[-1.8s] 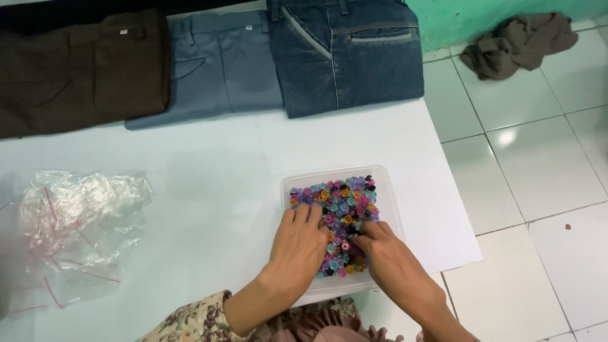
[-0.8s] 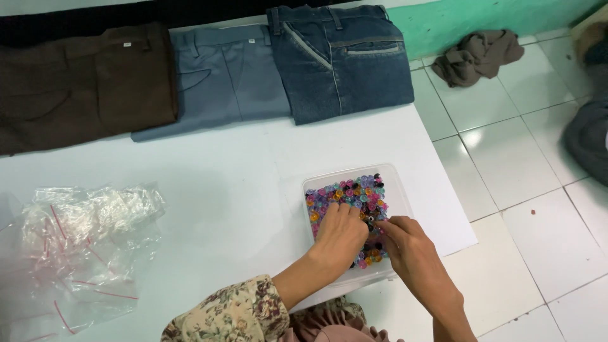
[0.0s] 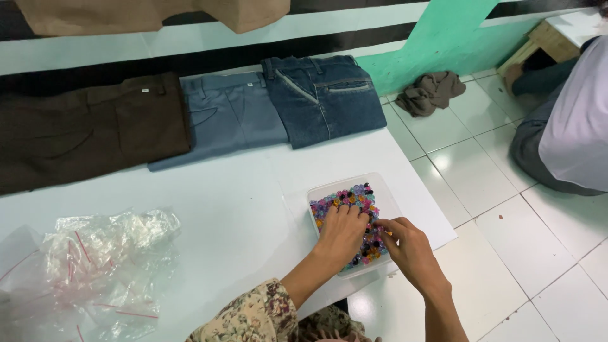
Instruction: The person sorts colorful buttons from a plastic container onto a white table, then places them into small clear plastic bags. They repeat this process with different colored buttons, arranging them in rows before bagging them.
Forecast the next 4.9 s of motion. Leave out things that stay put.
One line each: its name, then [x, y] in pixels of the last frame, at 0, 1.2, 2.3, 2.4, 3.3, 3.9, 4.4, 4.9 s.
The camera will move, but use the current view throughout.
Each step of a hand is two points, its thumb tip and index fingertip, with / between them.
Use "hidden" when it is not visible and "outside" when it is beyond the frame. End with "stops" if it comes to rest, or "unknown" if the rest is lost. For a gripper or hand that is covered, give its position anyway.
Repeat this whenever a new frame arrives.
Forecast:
left hand: [354, 226]/[360, 225] [253, 227]/[253, 221] [341, 214]/[340, 209] [341, 211]/[340, 207] [245, 252]/[239, 248] [275, 234]/[279, 229] [318, 231]/[322, 231] [319, 231]/[323, 227]
right hand: [381, 234]/[373, 225] [268, 249]/[260, 234] [354, 216]/[349, 208] [352, 212]/[350, 204] [258, 248]/[255, 238] [299, 266]/[292, 254] [343, 230]/[339, 226] [339, 236]/[338, 236]

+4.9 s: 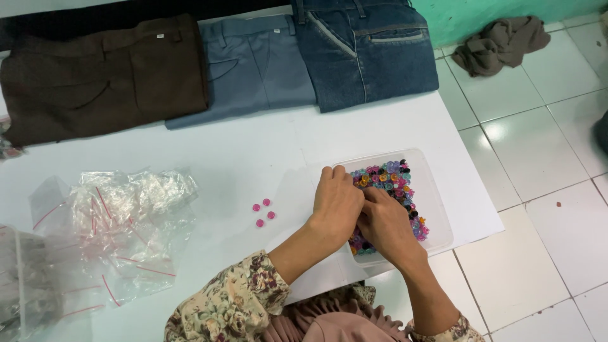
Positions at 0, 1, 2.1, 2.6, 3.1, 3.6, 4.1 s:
pink button: hidden hidden hidden hidden [306, 230] [264, 251] [274, 249]
left hand: [337, 209]/[342, 206] [263, 241]/[254, 239] [346, 217]/[347, 221] [345, 220]/[347, 217] [306, 232]/[298, 233] [263, 255]/[255, 256] [271, 252]/[263, 252]
right hand: [360, 216]/[358, 215] [277, 238]/[276, 227] [382, 227]/[377, 218] [377, 228]/[374, 220] [371, 221]/[369, 209] [282, 249]/[279, 239] [284, 246]/[281, 233]

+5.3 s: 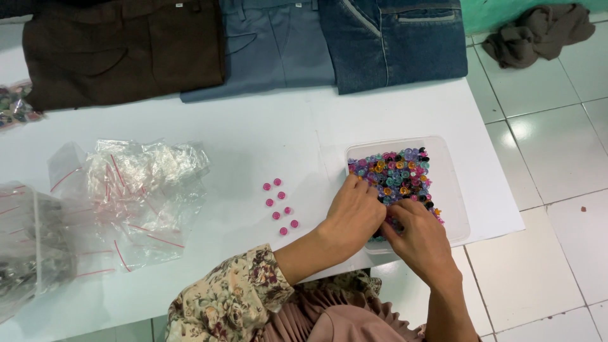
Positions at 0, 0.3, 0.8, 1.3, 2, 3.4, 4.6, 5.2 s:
small clear zip bag: hidden hidden hidden hidden [136, 257] [238, 243] [214, 181] [226, 166]
left hand: [367, 210]/[365, 221] [368, 213]/[368, 205] [281, 252]/[276, 247] [273, 250]/[265, 241] [125, 284]/[124, 271] [234, 241]/[229, 248] [232, 198]/[215, 161] [243, 176]/[226, 146]
right hand: [381, 222]/[387, 219] [377, 221]/[376, 209] [297, 246]/[295, 235] [292, 243]/[288, 229] [166, 265]/[167, 243] [248, 257]/[248, 242] [271, 186]/[263, 178] [270, 189]/[263, 180]

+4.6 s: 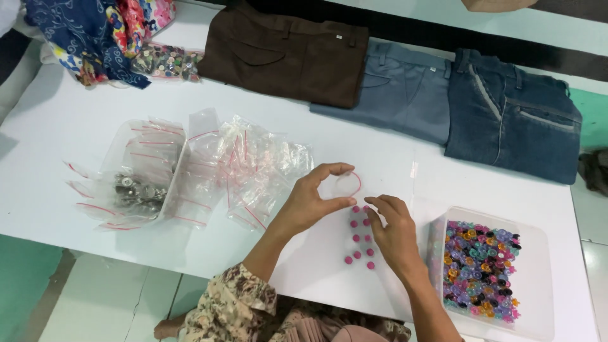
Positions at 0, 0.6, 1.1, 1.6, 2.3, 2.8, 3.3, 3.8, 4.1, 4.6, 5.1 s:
pink button: [366, 209] hidden hidden [383, 177] [372, 181] hidden hidden hidden hidden hidden hidden
pink button: [366, 222] [366, 222] [366, 222] [366, 222] [366, 222] [366, 222] [369, 207] [373, 188] hidden hidden hidden
pink button: [368, 237] [368, 237] [368, 237] [368, 237] [368, 237] [368, 237] [368, 237] [368, 237] [368, 237] [368, 237] [373, 224]
left hand: [355, 205]/[351, 169] [360, 190]/[354, 160] [354, 188]/[349, 158] [355, 190]/[351, 163] [359, 195]/[359, 167] [354, 187]/[350, 160] [353, 187]/[349, 160] [363, 198]/[364, 171] stops
right hand: [371, 208]/[368, 198] [363, 210]/[360, 200] [356, 206]/[353, 201] [381, 181]/[383, 171] [370, 183]/[371, 170] [382, 185]/[380, 179] [355, 221]/[350, 217] [372, 192]/[373, 180] [372, 192]/[373, 177] [377, 192]/[378, 180] [356, 242]/[354, 228]

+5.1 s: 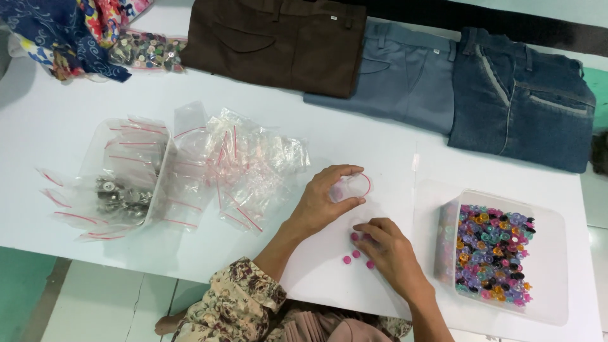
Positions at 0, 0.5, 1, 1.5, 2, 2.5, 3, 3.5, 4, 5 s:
pink button: [374, 224] [381, 211] hidden hidden hidden hidden hidden hidden hidden hidden
pink button: [369, 251] [369, 251] [369, 251] [369, 251] [377, 235] [386, 216] hidden hidden hidden hidden
left hand: [364, 201]/[362, 172] [365, 204]/[364, 175] [364, 206]/[363, 175] [364, 210]/[363, 174] stops
right hand: [357, 244]/[355, 229] [381, 216]/[381, 206] [371, 197]/[371, 185] [387, 208]/[387, 198] [365, 264]/[362, 250] [383, 220]/[382, 207] [376, 200]/[374, 189] [378, 222]/[376, 207] [343, 277]/[337, 265] [378, 203]/[377, 187]

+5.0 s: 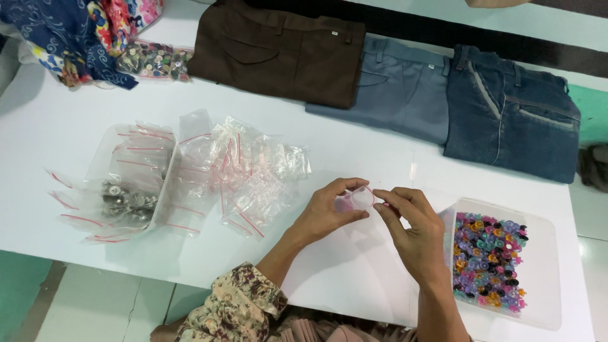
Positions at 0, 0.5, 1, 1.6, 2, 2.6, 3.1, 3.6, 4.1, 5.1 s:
small clear zip bag: [355, 199] [356, 202] [379, 188] [374, 186] [368, 190] [384, 183] [380, 190] [379, 189] [380, 199] [368, 206]
left hand: [367, 215]/[367, 184] [356, 197]/[364, 175] [365, 211]/[365, 186] [369, 207]/[367, 199] [368, 207]/[364, 198] [367, 203]/[365, 195] [368, 215]/[365, 205] [369, 209]/[365, 202] [370, 208]/[368, 204] [369, 207]/[368, 197]
right hand: [379, 207]/[378, 192] [378, 197]/[378, 182] [386, 195]/[391, 189] [374, 202]/[386, 184] [377, 199]/[375, 200] [383, 195]/[381, 200] [377, 199]/[379, 200] [372, 203]/[371, 201] [371, 204]/[371, 200] [379, 200]/[373, 203]

